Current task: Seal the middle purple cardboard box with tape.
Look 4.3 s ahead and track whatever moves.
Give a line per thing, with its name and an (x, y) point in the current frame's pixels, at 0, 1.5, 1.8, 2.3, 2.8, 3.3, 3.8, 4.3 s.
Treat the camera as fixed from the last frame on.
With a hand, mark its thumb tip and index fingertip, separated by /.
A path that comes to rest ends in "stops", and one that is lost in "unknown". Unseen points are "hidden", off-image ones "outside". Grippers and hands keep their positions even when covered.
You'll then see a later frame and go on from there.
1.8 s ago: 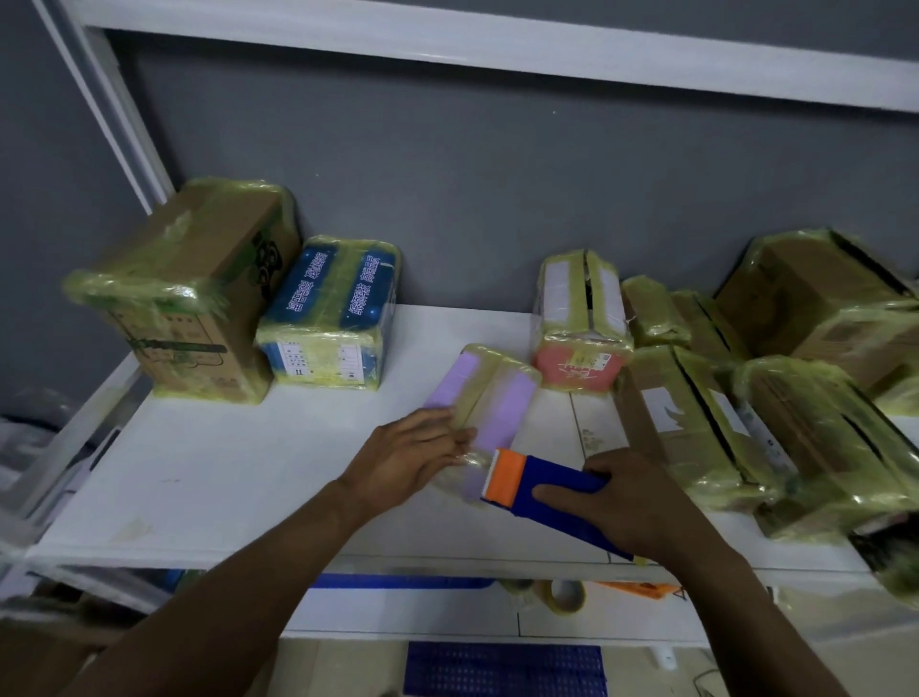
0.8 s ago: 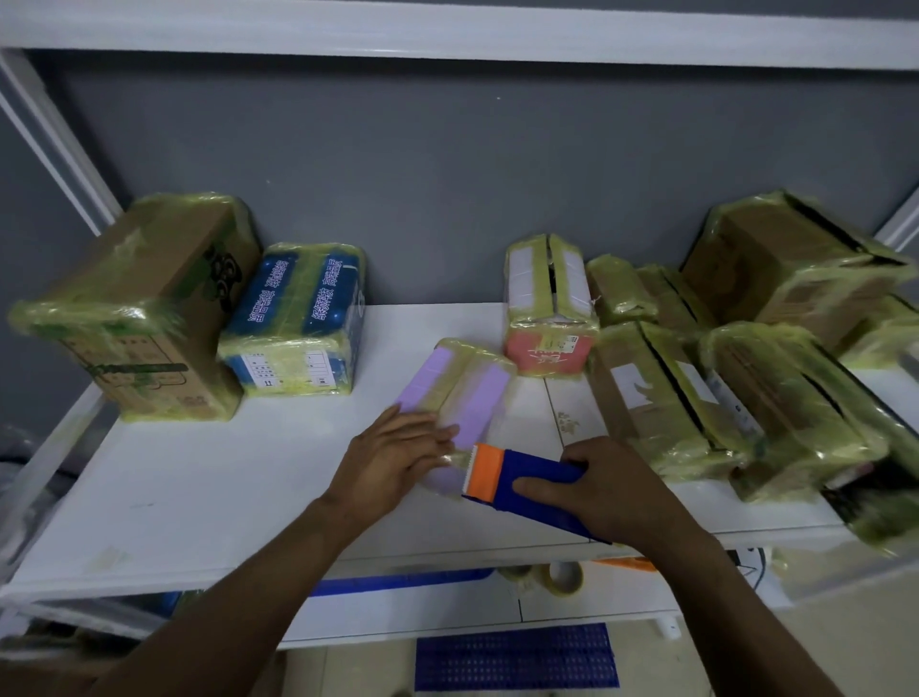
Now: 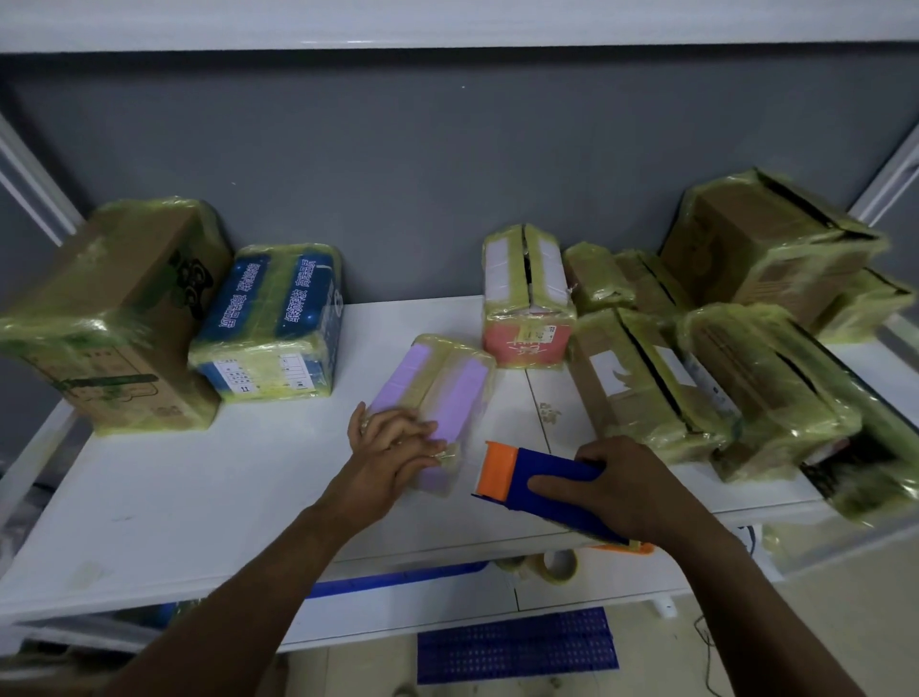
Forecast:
purple cardboard box: (431, 401) (426, 398) (422, 395) (416, 394) (414, 396) (412, 395) (431, 387) (431, 386)
blue and orange tape dispenser: (546, 487) (509, 477) (506, 470) (519, 445) (539, 450) (547, 453) (527, 470) (514, 484)
left hand: (430, 454)/(432, 448) (457, 456)/(443, 443) (457, 457)/(441, 438) (444, 453)/(408, 393) (365, 428)/(384, 369) (443, 453)/(446, 413) (425, 441)/(431, 396) (443, 453)/(460, 453)
right hand: (533, 481)/(586, 498) (485, 466)/(527, 470) (482, 463)/(526, 467) (511, 431)/(543, 468) (542, 434)/(549, 472) (549, 436)/(555, 481) (517, 464)/(544, 489) (507, 486)/(530, 495)

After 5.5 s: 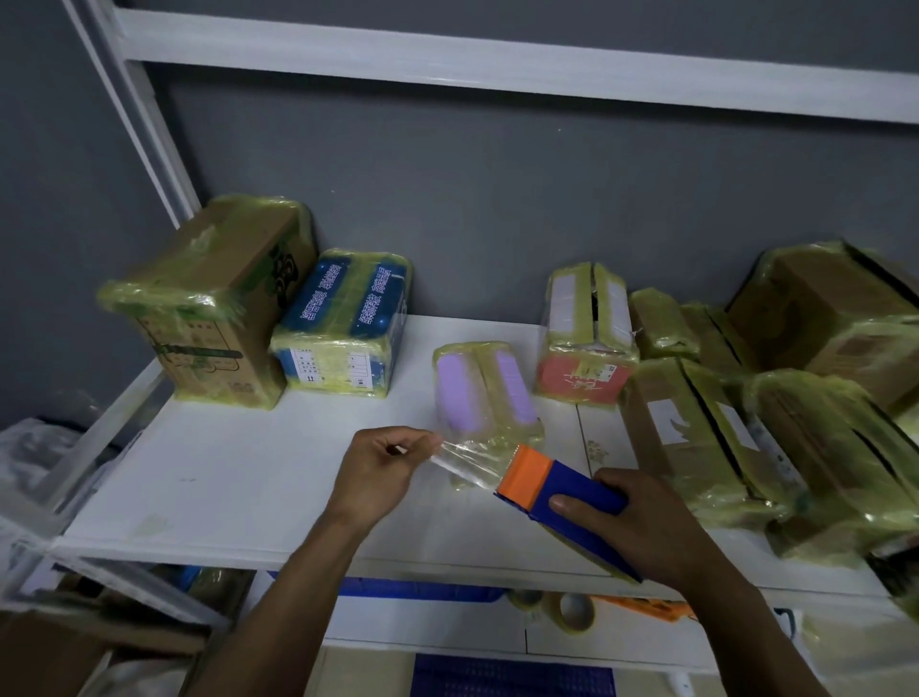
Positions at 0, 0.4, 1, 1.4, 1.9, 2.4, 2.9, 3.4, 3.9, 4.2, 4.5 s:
blue and orange tape dispenser: (564, 500) (546, 470) (527, 450) (523, 449) (525, 451) (527, 454) (529, 458) (550, 472) (545, 475) (549, 484) (562, 487)
left hand: (439, 440)/(443, 437) (420, 441)/(418, 432) (409, 443)/(402, 435) (434, 449)/(430, 442) (447, 460)/(451, 447) (457, 458)/(466, 432) (461, 466)/(463, 435) (452, 479)/(464, 450) (468, 475)/(476, 450) (465, 474)/(473, 447) (465, 477)/(469, 434)
right hand: (559, 499)/(587, 517) (529, 466)/(584, 483) (498, 451)/(556, 449) (487, 449)/(546, 433) (491, 450)/(546, 435) (494, 452)/(544, 434) (500, 455)/(548, 443) (518, 476)/(570, 454) (509, 474)/(559, 457) (519, 485)/(565, 467) (531, 489)/(578, 472)

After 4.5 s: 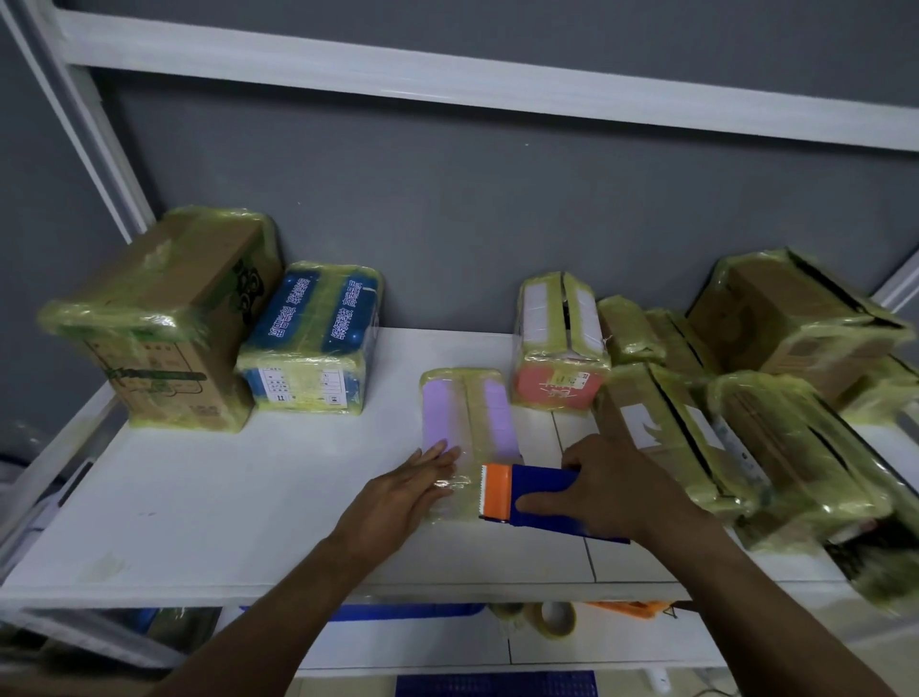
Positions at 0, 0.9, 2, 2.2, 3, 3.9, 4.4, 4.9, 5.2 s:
blue and orange tape dispenser: (546, 499) (546, 496) (559, 499) (542, 504) (566, 510) (588, 525) (548, 509) (528, 503) (527, 498)
left hand: (448, 493)/(450, 449) (445, 505)/(469, 468) (461, 490)/(476, 456) (438, 491)/(470, 456) (456, 493)/(480, 462) (467, 483)/(471, 466) (473, 484)/(477, 466) (479, 494)/(482, 465) (497, 498)/(480, 461)
right hand: (517, 503)/(561, 482) (518, 498)/(560, 479) (528, 501)/(577, 491) (512, 501)/(561, 501) (535, 504)/(585, 502) (562, 518)/(614, 528) (517, 505)/(574, 502) (505, 497)/(560, 496) (505, 493)/(557, 498)

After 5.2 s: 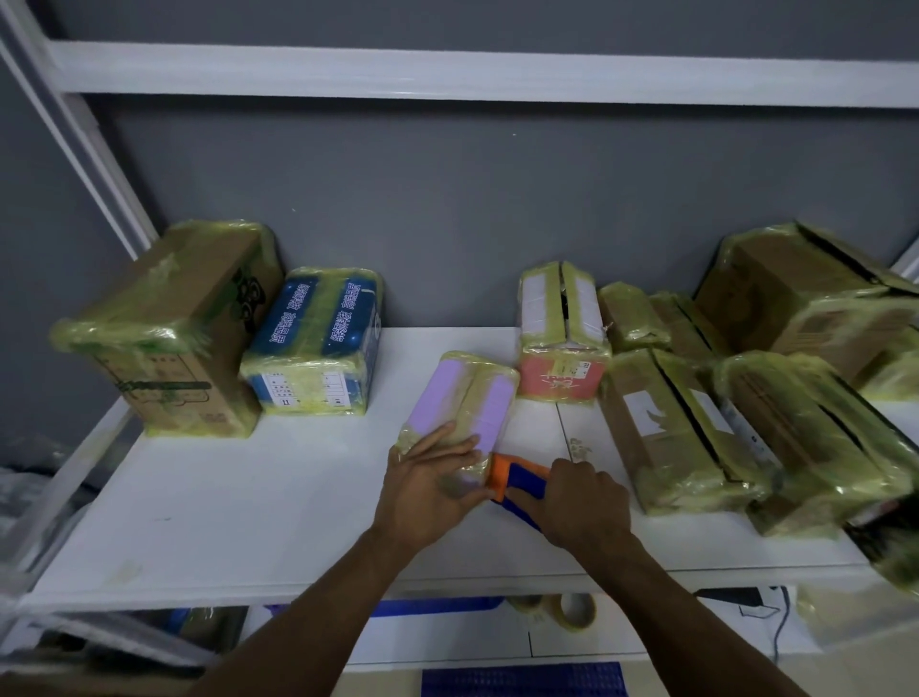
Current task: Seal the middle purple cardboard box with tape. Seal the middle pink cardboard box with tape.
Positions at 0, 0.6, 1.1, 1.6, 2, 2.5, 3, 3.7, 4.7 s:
purple cardboard box: (459, 417) (467, 409) (458, 426) (283, 484) (174, 477) (156, 480) stops
blue and orange tape dispenser: (528, 490) (564, 477) (566, 485) (429, 484) (360, 475) (390, 465) (576, 450) (606, 459) (471, 395)
pink cardboard box: (563, 332) (563, 332) (563, 332) (563, 332) (563, 332) (563, 332) (559, 333) (523, 361) (441, 483)
left hand: (496, 491)/(479, 455) (506, 462)/(445, 402) (487, 483)/(430, 413) (305, 543)/(229, 496) (194, 516)/(104, 489) (273, 470)/(255, 423) (512, 378)/(514, 347) (480, 383)/(490, 357) (381, 511)/(387, 420)
right hand: (505, 486)/(558, 489) (554, 459)/(580, 504) (560, 468)/(578, 511) (420, 472)/(451, 509) (347, 468)/(386, 496) (385, 451)/(413, 490) (574, 433)/(582, 473) (608, 438)/(608, 476) (470, 371)/(511, 425)

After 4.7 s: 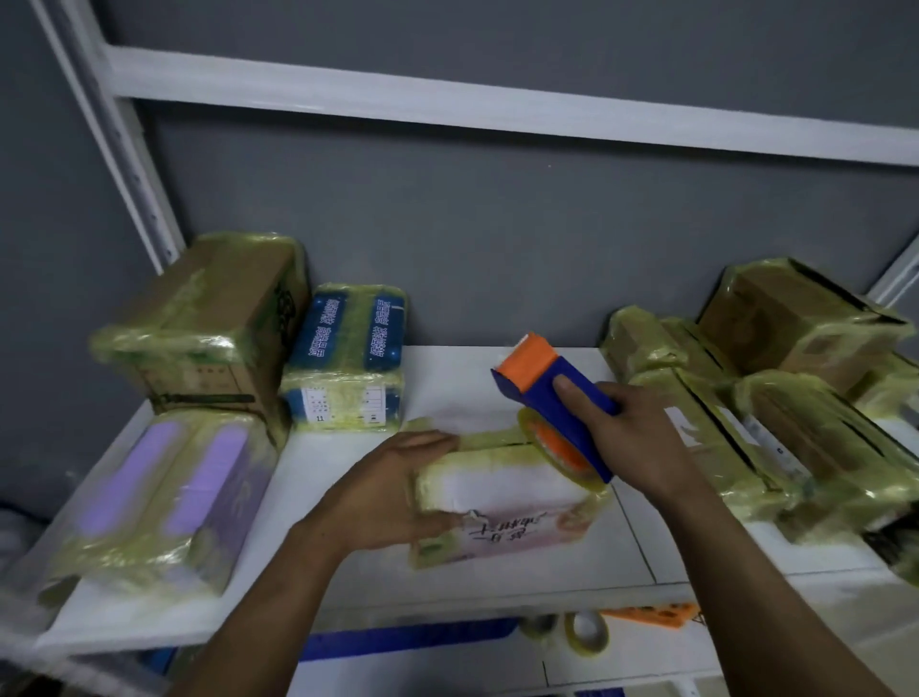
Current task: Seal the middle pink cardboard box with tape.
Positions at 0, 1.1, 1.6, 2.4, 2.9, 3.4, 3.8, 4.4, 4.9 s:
blue and orange tape dispenser: (557, 404) (487, 421) (493, 422) (476, 416) (485, 435) (475, 447) (476, 449) (473, 447) (463, 416)
left hand: (461, 523)/(457, 432) (390, 410)/(418, 424) (416, 425)/(426, 424) (338, 438)/(351, 436) (339, 462)/(345, 474) (379, 500)/(371, 514) (414, 498)/(384, 498) (450, 502)/(433, 461) (410, 462)/(408, 418)
right hand: (560, 380)/(595, 433) (457, 381)/(518, 418) (467, 385)/(528, 418) (445, 385)/(515, 410) (439, 418)/(515, 417) (427, 441)/(491, 412) (431, 437)/(467, 404) (431, 405)/(470, 414) (456, 412)/(450, 377)

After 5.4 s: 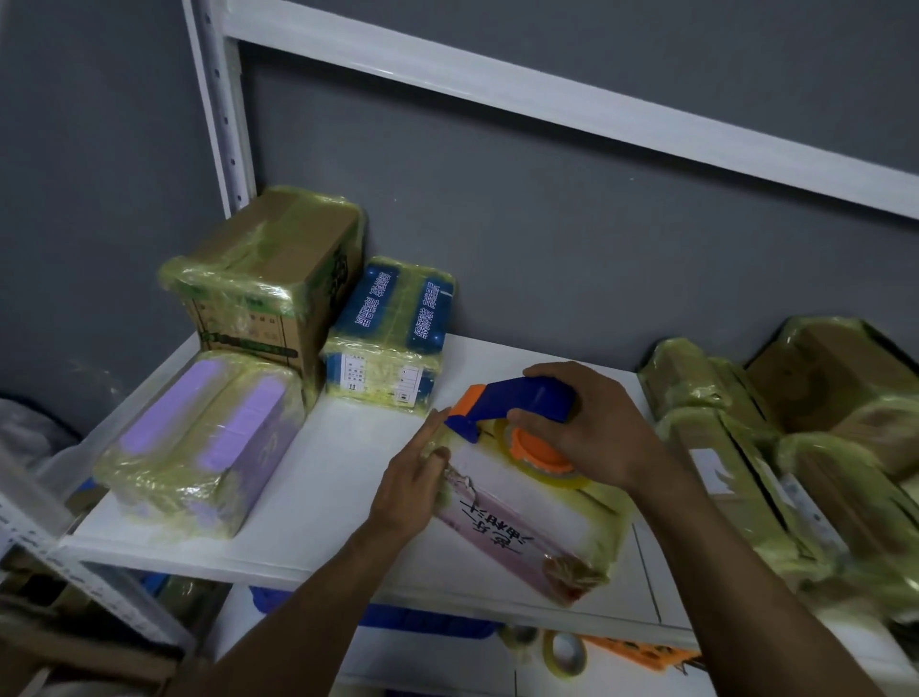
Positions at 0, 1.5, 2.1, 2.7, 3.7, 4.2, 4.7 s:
blue and orange tape dispenser: (520, 412) (457, 433) (456, 426) (478, 440) (501, 455) (500, 461) (519, 474)
pink cardboard box: (528, 506) (443, 505) (441, 503) stops
left hand: (438, 447)/(452, 410) (349, 433)/(370, 389) (371, 445)/(393, 420) (388, 446)/(402, 414) (395, 451)/(417, 428) (419, 465)/(440, 430) (417, 465)/(439, 439)
right hand: (515, 414)/(526, 376) (443, 426)/(445, 407) (449, 427)/(446, 401) (477, 426)/(467, 407) (496, 454)/(482, 432) (503, 455)/(489, 437) (524, 478)/(510, 449)

